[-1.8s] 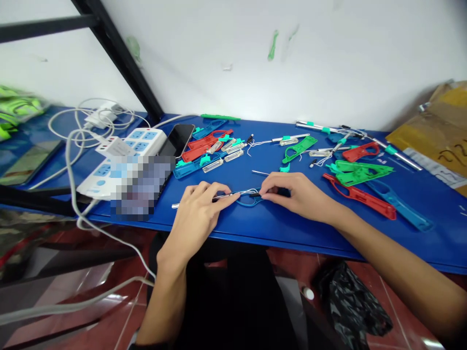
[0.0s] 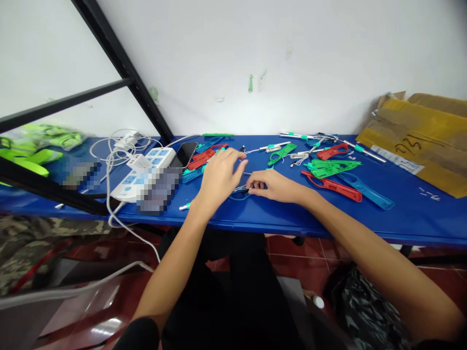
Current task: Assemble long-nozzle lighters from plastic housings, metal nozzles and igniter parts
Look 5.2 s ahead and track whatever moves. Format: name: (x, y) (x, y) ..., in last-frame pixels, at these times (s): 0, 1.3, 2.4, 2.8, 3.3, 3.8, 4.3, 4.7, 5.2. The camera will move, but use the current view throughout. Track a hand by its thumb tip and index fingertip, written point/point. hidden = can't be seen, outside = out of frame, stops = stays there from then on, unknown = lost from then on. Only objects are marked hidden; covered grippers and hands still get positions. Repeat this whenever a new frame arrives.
metal nozzle with teal collar and wired igniter: (215, 199) (219, 192) (217, 190) (215, 190) (213, 187) (212, 187) (213, 187) (215, 187) (214, 193)
teal plastic trigger: hidden hidden hidden (220, 181) (231, 182) (234, 184) stops
left hand: (246, 163)/(247, 162) (254, 148)/(258, 141) (224, 148)/(229, 143) (216, 173)/(225, 177) (228, 184)/(231, 177) (229, 184)/(234, 182) (233, 185)/(233, 187) (232, 181)/(231, 183) (232, 184)/(232, 186)

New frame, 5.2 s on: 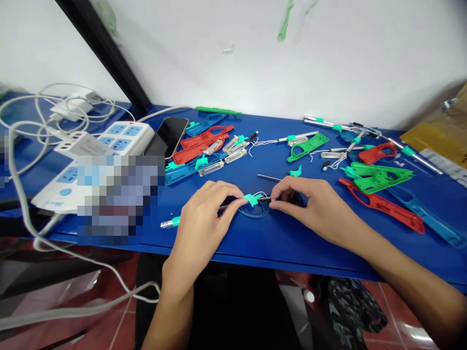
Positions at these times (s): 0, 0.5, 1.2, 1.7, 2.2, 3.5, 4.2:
translucent blue lighter housing: (257, 209) (257, 208) (261, 206) (264, 208) (263, 208) (270, 205) (270, 205)
teal plastic trigger: (252, 199) (248, 191) (255, 213) (261, 219) (259, 218) (257, 231) (261, 230)
left hand: (246, 198)/(244, 200) (243, 197)/(242, 196) (245, 206)/(249, 207) (248, 212)/(252, 213) (246, 215)/(252, 216) (247, 223)/(251, 226) (251, 224)/(253, 227)
right hand: (268, 202)/(272, 202) (267, 202)/(270, 203) (269, 201)/(270, 200) (269, 201)/(269, 202) (272, 199)/(271, 202) (261, 182)/(258, 186) (275, 186)/(264, 187)

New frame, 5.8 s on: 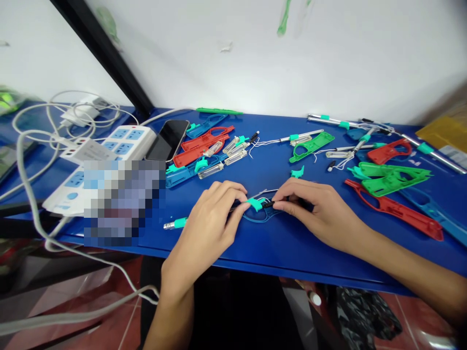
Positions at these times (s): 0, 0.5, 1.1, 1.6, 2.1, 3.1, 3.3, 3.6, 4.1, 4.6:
left hand: (248, 203)/(248, 205) (246, 204)/(247, 209) (250, 205)/(250, 210) (247, 207)/(249, 212) (248, 207)/(250, 212) (252, 208)/(253, 213) (253, 208)/(253, 212) (254, 208)/(255, 213) (253, 207)/(256, 209) (252, 205)/(255, 207)
right hand: (273, 203)/(274, 207) (273, 202)/(273, 206) (274, 211)/(269, 212) (273, 209)/(270, 213) (272, 208)/(270, 212) (267, 215)/(275, 216) (267, 213)/(275, 214) (269, 212)/(276, 214) (274, 211)/(275, 211) (275, 210)/(276, 213)

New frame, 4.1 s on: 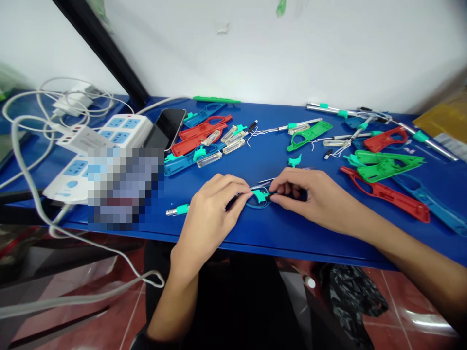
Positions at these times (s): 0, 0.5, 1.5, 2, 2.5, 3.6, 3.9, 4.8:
translucent blue lighter housing: (260, 204) (260, 202) (262, 203) (263, 205) (264, 205) (256, 204) (279, 200) (279, 200)
left hand: (251, 193)/(254, 195) (250, 191)/(253, 193) (251, 190)/(251, 195) (254, 194)/(255, 199) (258, 209)/(257, 193) (234, 202)/(238, 203) (236, 202)/(238, 204) (263, 205)/(257, 190)
right hand: (271, 196)/(272, 196) (272, 195)/(274, 198) (273, 197)/(275, 198) (269, 196)/(277, 199) (271, 198)/(259, 197) (271, 206)/(260, 197) (274, 189)/(265, 178) (273, 191)/(265, 190)

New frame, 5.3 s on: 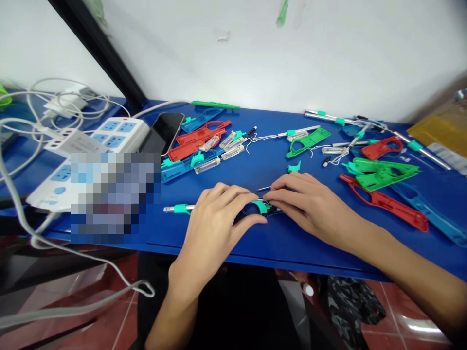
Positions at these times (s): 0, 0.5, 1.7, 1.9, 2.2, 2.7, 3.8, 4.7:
metal nozzle with teal collar and wired igniter: (219, 207) (221, 202) (224, 199) (225, 199) (226, 199) (211, 204) stops
clear lighter fuel tank: (298, 136) (298, 136) (298, 136) (298, 136) (298, 136) hidden (219, 179) (210, 176)
green lighter housing half: (309, 142) (309, 142) (309, 142) (309, 142) (309, 142) (309, 142) (316, 144) (323, 141)
left hand: (264, 216)/(259, 200) (263, 216)/(250, 199) (260, 213)/(249, 198) (259, 213)/(248, 199) (255, 205)/(250, 193) (236, 190)/(240, 186) (238, 191)/(243, 192) (229, 184)/(223, 190)
right hand: (273, 201)/(264, 201) (274, 203)/(258, 202) (306, 171)/(289, 169) (324, 152)/(308, 150) (312, 154)/(298, 150) (302, 129)/(295, 135) (309, 137)/(320, 96) (430, 153)/(423, 159)

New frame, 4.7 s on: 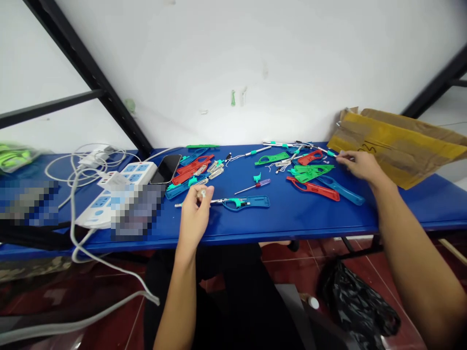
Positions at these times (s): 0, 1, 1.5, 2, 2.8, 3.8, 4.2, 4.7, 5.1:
clear lighter fuel tank: (201, 193) (219, 193) (235, 203) (236, 203) (237, 202) (278, 168) (267, 179) (262, 194) (262, 194)
left hand: (212, 187)/(210, 194) (220, 196)/(226, 189) (223, 205)/(234, 190) (225, 204)/(236, 191) (225, 206)/(235, 193) (228, 192)/(233, 188) (245, 194)/(243, 195) (246, 197)/(243, 198) (244, 193)/(240, 199)
right hand: (335, 156)/(334, 160) (257, 168)/(256, 165) (233, 199)/(234, 201) (231, 203)/(230, 204) (229, 203)/(229, 207) (254, 174)/(254, 171) (255, 176)/(249, 179) (259, 195)/(253, 196) (257, 197)/(252, 196)

